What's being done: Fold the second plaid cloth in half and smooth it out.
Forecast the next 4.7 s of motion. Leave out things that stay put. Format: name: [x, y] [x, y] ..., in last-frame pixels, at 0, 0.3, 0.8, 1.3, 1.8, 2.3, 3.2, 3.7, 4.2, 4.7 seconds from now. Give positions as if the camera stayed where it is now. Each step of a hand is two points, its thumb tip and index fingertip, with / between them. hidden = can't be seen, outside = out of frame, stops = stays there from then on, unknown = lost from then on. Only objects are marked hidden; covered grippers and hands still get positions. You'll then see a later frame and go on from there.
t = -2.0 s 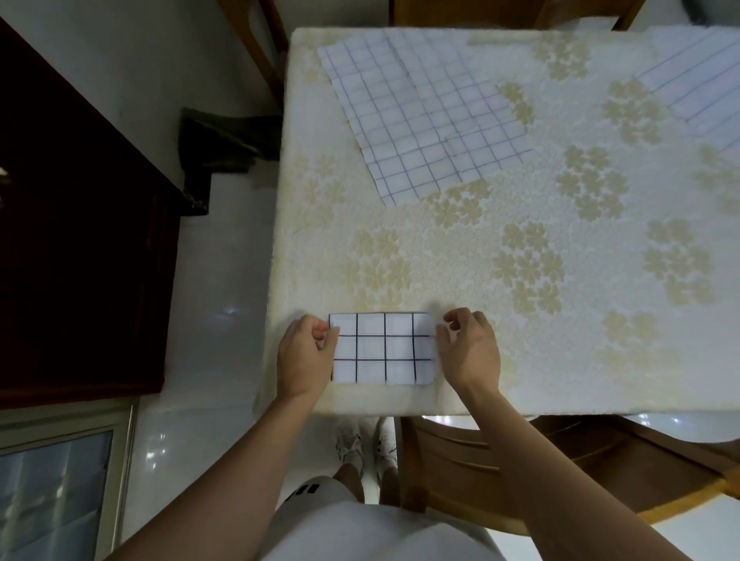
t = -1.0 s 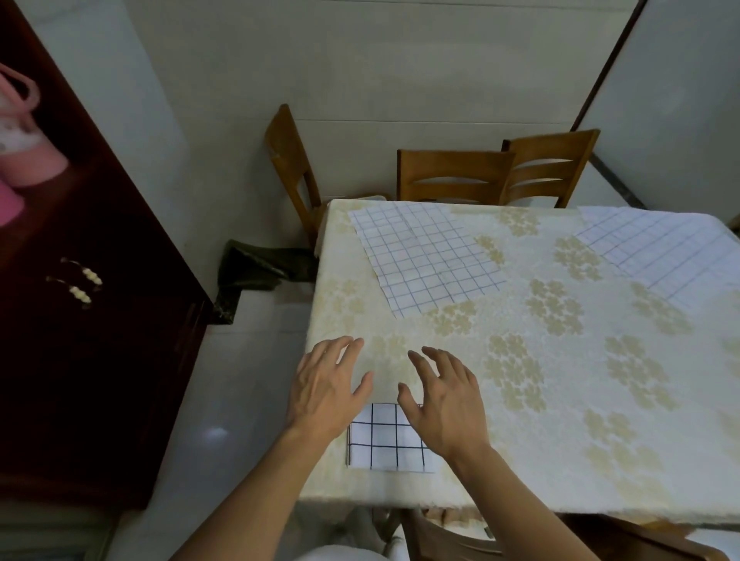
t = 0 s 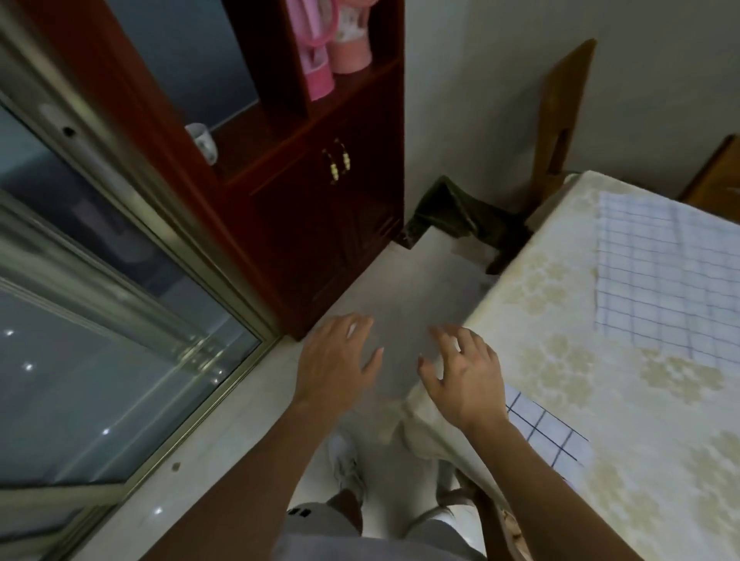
white plaid cloth: [676, 278] [676, 278] [676, 278] [676, 278] [676, 278] [676, 278] [676, 278] [676, 278] [663, 323] [663, 324]
left hand: [376, 350]/[366, 323] [341, 318]/[334, 297] [299, 253]/[298, 234] [337, 211]/[339, 195] [427, 147]/[430, 142] [517, 134]/[528, 125] [618, 191]/[640, 197] [604, 225]/[630, 234] [606, 231]/[622, 241] [611, 230]/[626, 242]
right hand: [424, 358]/[435, 337] [383, 327]/[396, 308] [333, 265]/[351, 255] [365, 229]/[383, 222] [447, 159]/[460, 162] [527, 158]/[540, 164] [606, 207]/[617, 225] [602, 254]/[623, 267] [602, 260]/[632, 268] [601, 262]/[631, 271]

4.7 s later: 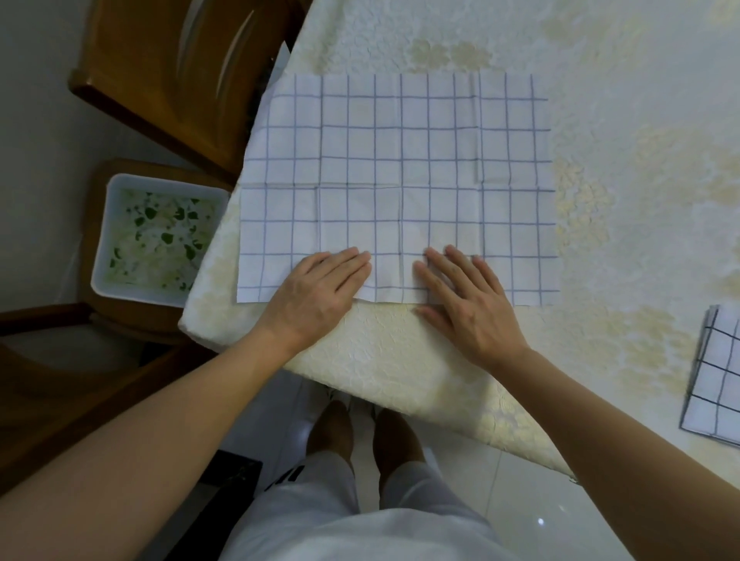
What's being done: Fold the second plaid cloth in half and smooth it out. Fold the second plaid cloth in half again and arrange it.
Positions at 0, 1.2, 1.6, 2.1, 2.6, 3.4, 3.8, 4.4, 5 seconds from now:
white plaid cloth: [399, 189] [419, 267] [425, 292] [428, 278] [420, 270] [426, 264] [426, 260] [425, 265] [421, 268]
left hand: [345, 289]/[362, 265] [290, 367]/[326, 346] [304, 403]/[331, 381] [339, 327]/[343, 297] [352, 195]/[357, 183] [406, 305]/[412, 247] [361, 269]/[358, 221] [336, 229]/[323, 179] [471, 245]/[497, 209]
right hand: [424, 304]/[426, 260] [481, 423]/[470, 384] [496, 451]/[486, 412] [533, 361]/[527, 324] [526, 223]/[516, 201] [425, 297]/[448, 246] [489, 293]/[521, 251] [509, 256]/[542, 215] [565, 270]/[595, 240]

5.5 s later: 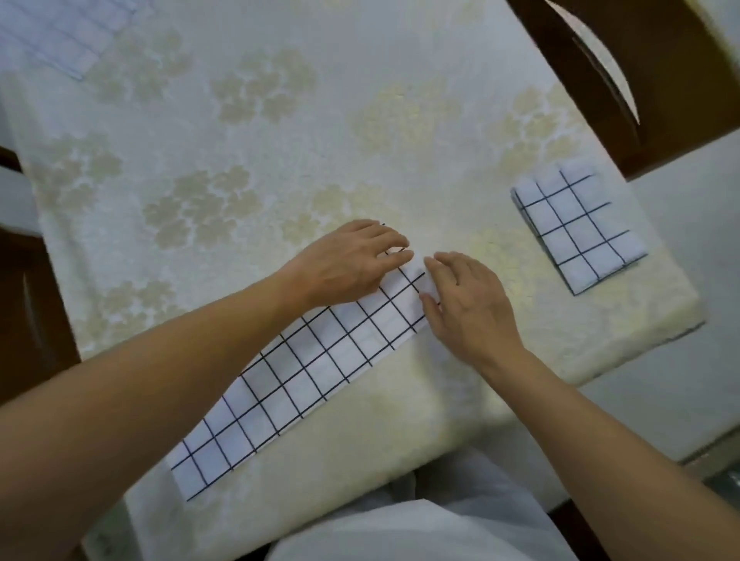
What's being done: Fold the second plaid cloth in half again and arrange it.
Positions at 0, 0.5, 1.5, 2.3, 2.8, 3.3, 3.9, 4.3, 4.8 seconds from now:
white plaid cloth: [310, 353] [302, 350] [351, 328] [288, 398] [284, 398] [273, 389] [302, 389] [301, 393] [292, 388]
left hand: [378, 266]/[402, 250] [395, 254]/[402, 250] [447, 230]/[438, 229] [306, 324]/[338, 304] [224, 422]/[246, 407] [218, 415]/[246, 394] [322, 351]/[332, 306] [297, 370]/[299, 319] [254, 391]/[250, 340]
right hand: [430, 294]/[436, 264] [423, 287]/[435, 279] [461, 239]/[467, 242] [368, 347]/[356, 331] [266, 455]/[261, 423] [273, 437]/[281, 406] [325, 372]/[362, 331] [322, 385]/[359, 344] [306, 412]/[345, 363]

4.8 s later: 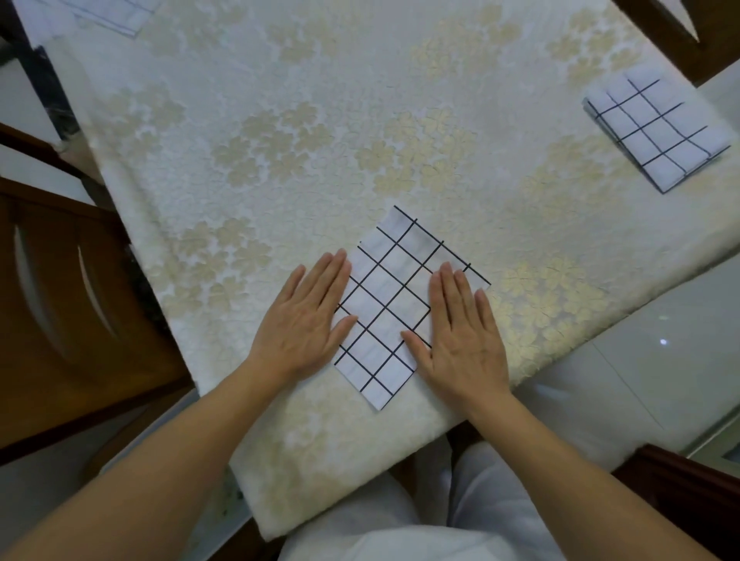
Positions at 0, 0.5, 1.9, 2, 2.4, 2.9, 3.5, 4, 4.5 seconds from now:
white plaid cloth: [391, 307] [403, 310] [432, 275] [445, 264] [457, 248] [444, 271] [447, 282] [442, 279] [443, 269]
left hand: [351, 313]/[342, 262] [412, 273]/[432, 243] [468, 214]/[470, 210] [467, 202]/[477, 192] [457, 187]/[484, 167] [409, 283]/[436, 268] [441, 275]/[446, 241] [432, 273]/[436, 224] [445, 271]/[454, 230]
right hand: [408, 330]/[443, 277] [454, 305]/[462, 271] [489, 223]/[489, 228] [505, 206]/[503, 209] [514, 184]/[506, 191] [460, 306]/[460, 278] [464, 288]/[473, 265] [441, 297]/[480, 245] [447, 266]/[468, 230]

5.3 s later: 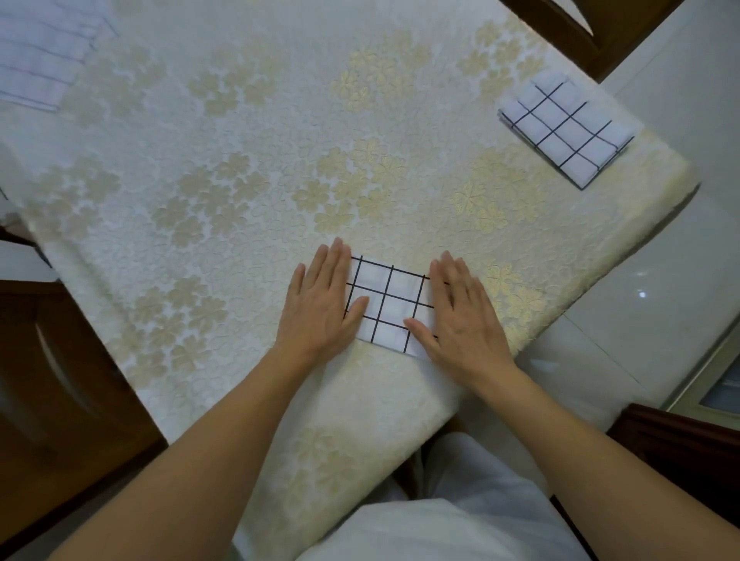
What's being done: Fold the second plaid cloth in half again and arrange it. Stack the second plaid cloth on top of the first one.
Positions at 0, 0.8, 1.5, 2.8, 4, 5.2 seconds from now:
white plaid cloth: [387, 303] [386, 304] [404, 316] outside outside outside
left hand: [360, 294]/[341, 246] [331, 286]/[323, 296] [350, 324]/[344, 302] outside outside outside
right hand: [410, 315]/[439, 262] [434, 309]/[443, 316] [451, 305]/[444, 296] outside outside outside

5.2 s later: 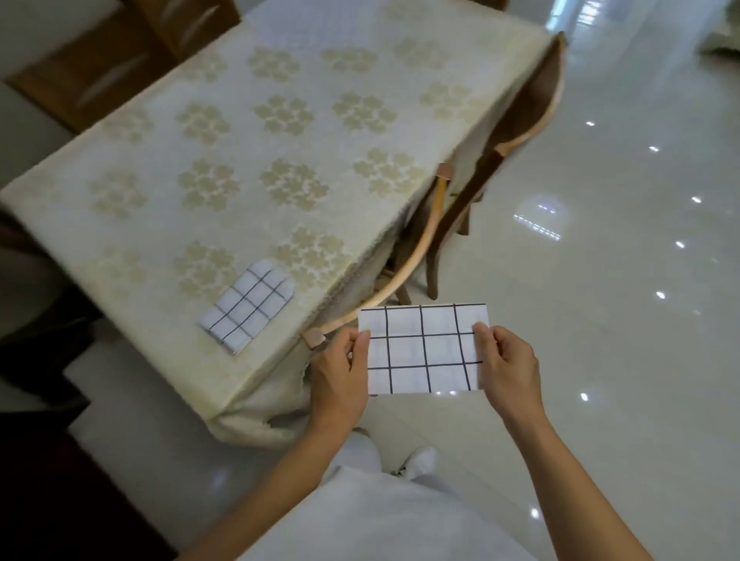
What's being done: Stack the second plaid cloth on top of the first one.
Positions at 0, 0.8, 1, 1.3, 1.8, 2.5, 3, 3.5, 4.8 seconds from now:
white plaid cloth: [423, 349] [249, 288] [240, 292] [237, 292] [247, 305] [243, 306] [249, 303] stops
left hand: [361, 334]/[365, 357] [192, 311]/[202, 322] [188, 316]/[199, 325] [193, 319]/[201, 322] [208, 329]/[212, 334] [197, 327]/[195, 338] [170, 276]/[144, 273] [201, 288]/[177, 284] [478, 191]/[462, 163]
right hand: [481, 325]/[495, 362] [275, 245]/[292, 265] [259, 246]/[280, 265] [259, 246]/[265, 259] [268, 267]/[277, 273] [269, 264]/[277, 270] [216, 234]/[218, 219] [230, 276]/[225, 252] [519, 209]/[525, 191]

